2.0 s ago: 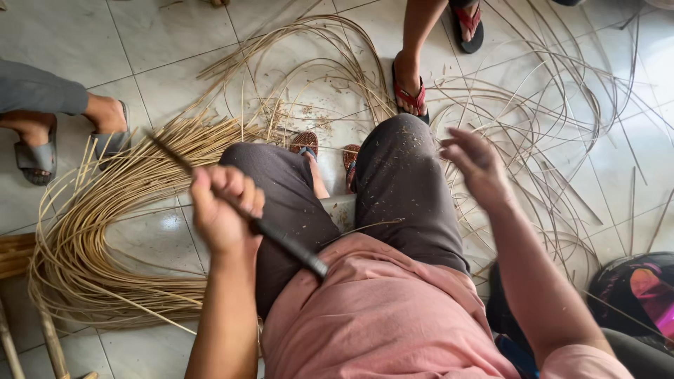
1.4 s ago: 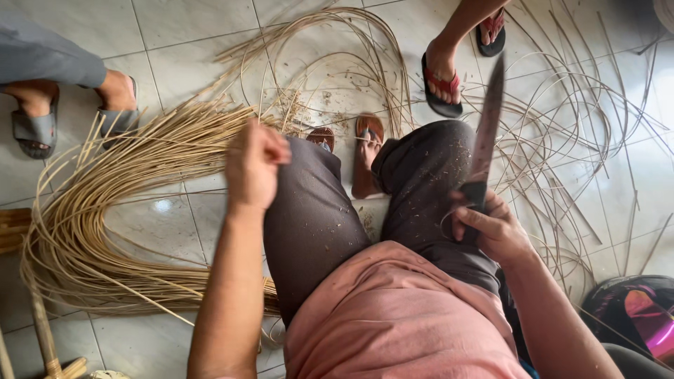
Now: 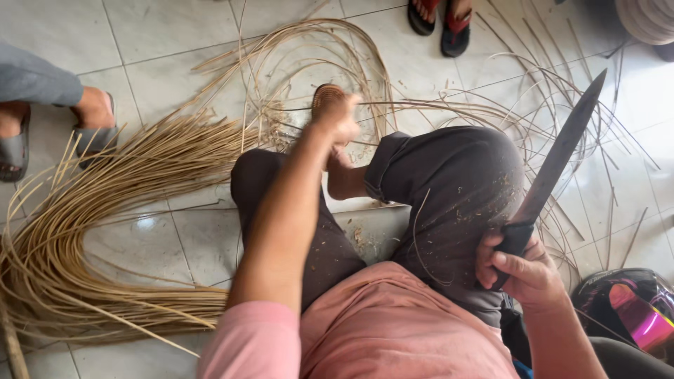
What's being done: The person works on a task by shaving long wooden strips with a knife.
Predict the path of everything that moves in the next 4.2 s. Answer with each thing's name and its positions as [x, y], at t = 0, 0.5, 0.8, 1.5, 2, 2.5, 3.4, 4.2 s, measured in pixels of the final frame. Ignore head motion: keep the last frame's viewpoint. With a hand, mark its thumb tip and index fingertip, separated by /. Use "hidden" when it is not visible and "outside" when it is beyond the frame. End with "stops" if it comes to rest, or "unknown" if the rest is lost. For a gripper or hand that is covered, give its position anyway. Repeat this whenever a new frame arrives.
long knife with black handle: [548, 179] [559, 205] [546, 176] [518, 173] [589, 145] [509, 209] [488, 181] [599, 142]
long thin rattan strip: hidden [371, 93] [456, 118] [428, 239] [472, 226] [504, 193] [489, 201] [471, 176]
left hand: [348, 127]/[363, 97] [366, 102]/[359, 105] [394, 158]/[369, 172] [282, 333]/[260, 361] [263, 331]/[231, 361] [422, 214]/[396, 221] [402, 256]/[379, 268] [290, 322]/[291, 332]
right hand: [498, 259]/[490, 242] [497, 260]/[485, 262] [504, 206]/[488, 174] [484, 188]/[476, 168] [588, 145]/[546, 128] [482, 218]/[465, 199] [469, 186]/[451, 170] [571, 130]/[578, 124]

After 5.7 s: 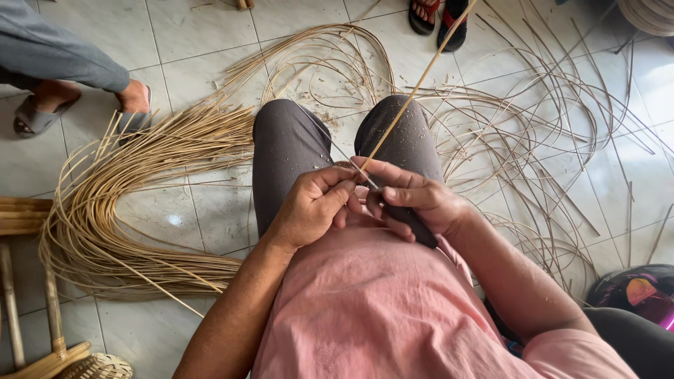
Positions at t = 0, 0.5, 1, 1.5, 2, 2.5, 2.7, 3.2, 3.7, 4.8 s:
long knife with black handle: [371, 184] [406, 142] [416, 167] [430, 85] [421, 174] [441, 97] [429, 119] [415, 119] [396, 162] [369, 169]
long thin rattan strip: [419, 82] [422, 60] [440, 65] [455, 50] [443, 47] [466, 54] [474, 56] [448, 63] [423, 50] [450, 26]
left hand: [352, 183]/[367, 176] [355, 194]/[366, 187] [336, 211]/[346, 209] [342, 214]/[351, 207] [366, 164]/[365, 172] [370, 174]/[371, 182] [368, 179]/[368, 189] [354, 185]/[356, 195] [347, 170]/[349, 184] [334, 185]/[335, 187]
right hand: [387, 193]/[359, 163] [409, 147]/[393, 114] [406, 150]/[383, 129] [439, 110]/[415, 87] [398, 179]/[391, 144] [396, 139]/[395, 143] [402, 141]/[404, 140] [387, 157]/[380, 138] [381, 185]/[374, 182] [369, 175]/[350, 143]

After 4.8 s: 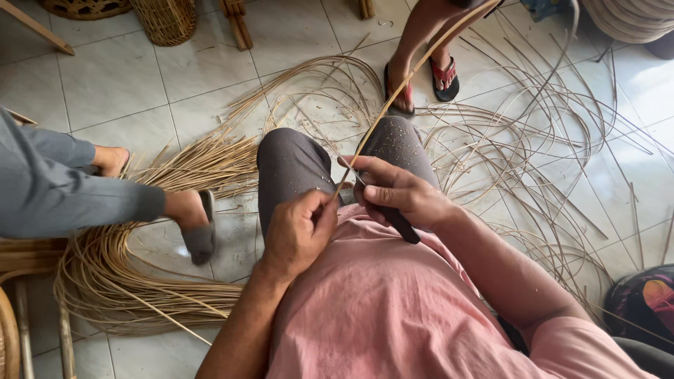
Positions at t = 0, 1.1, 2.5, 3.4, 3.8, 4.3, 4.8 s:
long knife with black handle: [365, 186] [356, 151] [366, 132] [384, 119] [404, 124] [393, 170] [369, 195]
long thin rattan strip: [427, 56] [446, 68] [447, 72] [441, 73] [451, 86] [437, 93] [411, 99]
left hand: [334, 203]/[335, 206] [353, 161]/[368, 173] [353, 146]/[364, 153] [347, 161]/[357, 157] [345, 172]/[352, 169] [341, 184]/[351, 182] [337, 189]/[346, 188]
right hand: [365, 192]/[346, 164] [372, 185]/[363, 140] [379, 165]/[371, 118] [389, 147]/[389, 113] [405, 143]/[399, 112] [387, 173]/[373, 141] [368, 193]/[350, 161]

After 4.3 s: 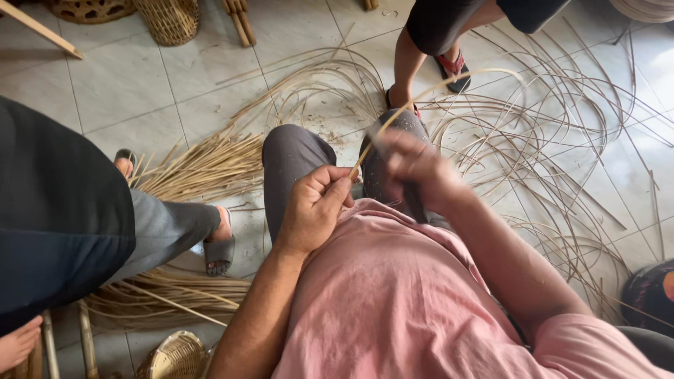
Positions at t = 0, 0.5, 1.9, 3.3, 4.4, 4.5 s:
long knife with black handle: [398, 163] [375, 189] [409, 136] [470, 94] [475, 82] [450, 92]
long thin rattan strip: [442, 82] [415, 90] [421, 88] [427, 113] [415, 87] [419, 84]
left hand: [345, 178]/[356, 177] [342, 184]/[351, 183] [332, 199]/[339, 214] [327, 221]/[340, 226] [328, 243]/[324, 252] [332, 234]/[329, 242]
right hand: [392, 167]/[378, 134] [373, 187]/[355, 155] [411, 140]/[397, 114] [443, 106]/[443, 97] [448, 75]/[450, 58] [419, 110]/[406, 91]

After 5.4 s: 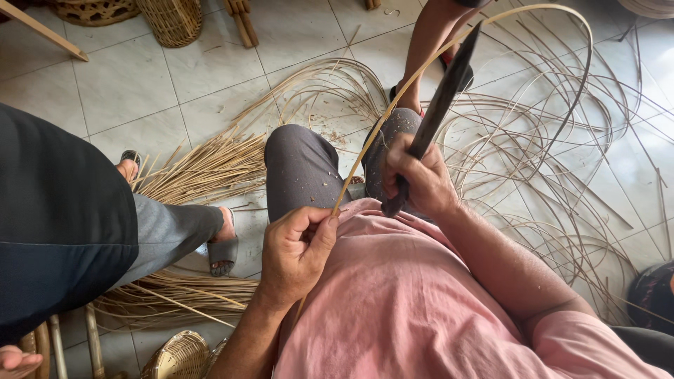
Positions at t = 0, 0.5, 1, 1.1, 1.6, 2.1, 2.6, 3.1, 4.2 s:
long knife with black handle: [434, 116] [452, 99] [367, 186] [349, 193] [435, 80] [367, 131] [356, 168] [433, 88] [354, 141]
long thin rattan strip: [437, 54] [439, 63] [436, 53] [438, 55] [429, 69] [437, 98] [434, 100] [425, 69] [386, 57]
left hand: [332, 216]/[336, 220] [330, 219]/[334, 223] [328, 219]/[330, 223] [329, 225]/[329, 229] [311, 263]/[312, 265] [350, 148]/[345, 149] [338, 184]/[334, 203] [298, 226]/[300, 240] [340, 177]/[346, 170]
right hand: [387, 155]/[388, 174] [409, 126]/[396, 135] [379, 195]/[353, 163] [370, 207]/[337, 179] [441, 98]/[424, 65] [386, 159]/[379, 130] [376, 187]/[361, 156] [439, 99]/[413, 63] [372, 165]/[358, 119]

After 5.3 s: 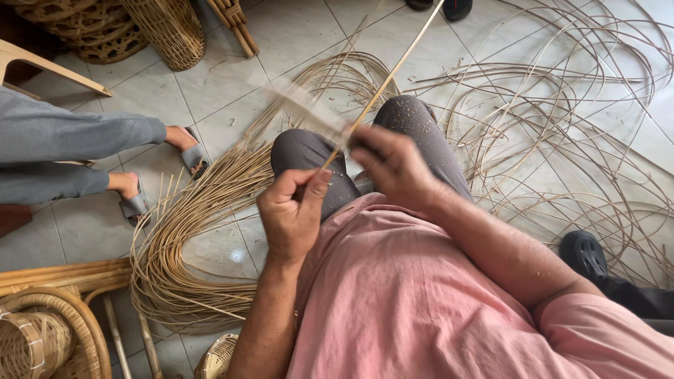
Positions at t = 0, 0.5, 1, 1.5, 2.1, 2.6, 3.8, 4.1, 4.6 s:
long knife with black handle: [332, 134] [323, 170] [337, 127] [383, 130] [396, 75] [407, 68] [378, 151] [370, 145] [397, 50]
long thin rattan strip: [398, 65] [365, 60] [396, 69] [378, 56] [405, 48] [415, 44] [419, 34] [406, 26] [409, 27]
left hand: [324, 172]/[324, 174] [333, 177]/[344, 187] [318, 174]/[322, 180] [323, 192]/[333, 186] [312, 213]/[324, 203] [292, 237]/[304, 227] [297, 233]/[309, 232] [287, 241]/[295, 237] [286, 261]/[291, 250]
right hand: [351, 155]/[342, 139] [347, 187]/[327, 143] [352, 155]/[339, 139] [381, 123]/[364, 96] [406, 99]/[377, 74] [417, 90]/[388, 59] [373, 153]/[341, 130] [375, 150]/[340, 127] [407, 78]/[380, 51]

